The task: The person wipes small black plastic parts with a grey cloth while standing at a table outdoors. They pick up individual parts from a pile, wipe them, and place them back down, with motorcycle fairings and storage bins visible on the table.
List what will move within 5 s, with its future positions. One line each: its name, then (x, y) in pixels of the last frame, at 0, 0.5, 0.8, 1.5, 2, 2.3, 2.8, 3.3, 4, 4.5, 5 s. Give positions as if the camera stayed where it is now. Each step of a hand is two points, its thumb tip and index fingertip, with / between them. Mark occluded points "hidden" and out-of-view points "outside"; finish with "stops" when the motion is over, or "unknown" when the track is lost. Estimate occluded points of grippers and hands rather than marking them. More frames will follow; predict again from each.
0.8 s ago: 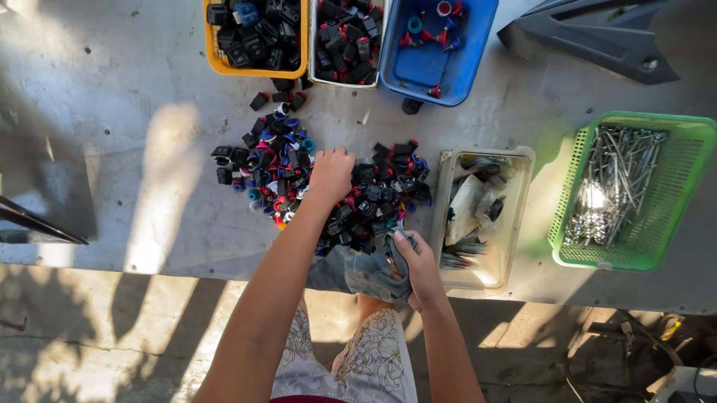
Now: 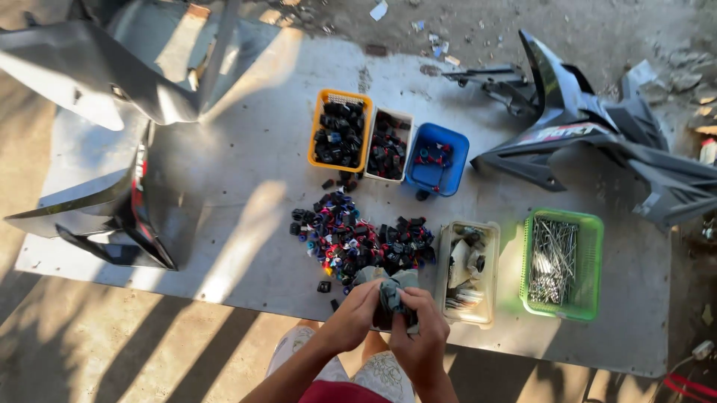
grey cloth: (394, 300) (373, 352) (381, 352) (388, 375) (390, 381) (398, 348) (408, 272) (399, 247) (406, 248) (404, 286) (382, 298)
small black and red plastic switch: hidden hidden (353, 333) (362, 351) (368, 354) (380, 320) (395, 193) hidden hidden hidden hidden
left hand: (384, 285)/(393, 305) (349, 323)/(358, 347) (345, 330)/(350, 343) (367, 358)/(375, 340) (368, 353)/(371, 346) (384, 319)/(382, 320) (412, 190)/(402, 196) (429, 204)/(415, 194) (398, 256)/(395, 249) (388, 272)/(397, 261) (362, 268)/(383, 274)
right hand: (396, 311)/(400, 298) (376, 358)/(373, 350) (396, 347)/(395, 336) (382, 368)/(376, 348) (387, 378)/(372, 362) (390, 345)/(390, 327) (440, 259)/(436, 250) (435, 228)/(424, 223) (414, 246)/(410, 242) (407, 286)/(406, 274) (381, 294)/(376, 291)

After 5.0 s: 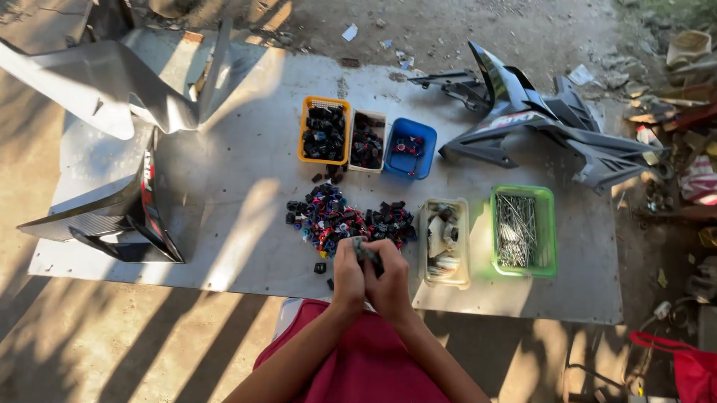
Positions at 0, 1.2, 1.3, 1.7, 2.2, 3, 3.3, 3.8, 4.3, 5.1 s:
grey cloth: (367, 255) (372, 260) (366, 264) (370, 271) (371, 270) (381, 253) (392, 255) (389, 239) (383, 249) (353, 251)
small black plastic part: hidden (351, 231) (349, 232) (353, 234) (357, 237) (371, 232) (362, 239) (372, 224) (329, 201) (291, 180)
left hand: (348, 238)/(367, 242) (327, 212)/(359, 229) (333, 212)/(355, 243) (360, 211)/(356, 244) (338, 212)/(358, 233) (367, 220)/(371, 246) (350, 208)/(367, 228) (358, 221)/(380, 234) (326, 219)/(356, 237) (299, 175)/(294, 179)
right hand: (366, 253)/(361, 249) (362, 248)/(360, 245) (353, 256)/(351, 251) (366, 258)/(364, 252) (365, 264)/(360, 261) (382, 241)/(377, 235) (391, 244)/(390, 239) (396, 231)/(389, 219) (381, 251)/(382, 245) (386, 223)/(379, 231)

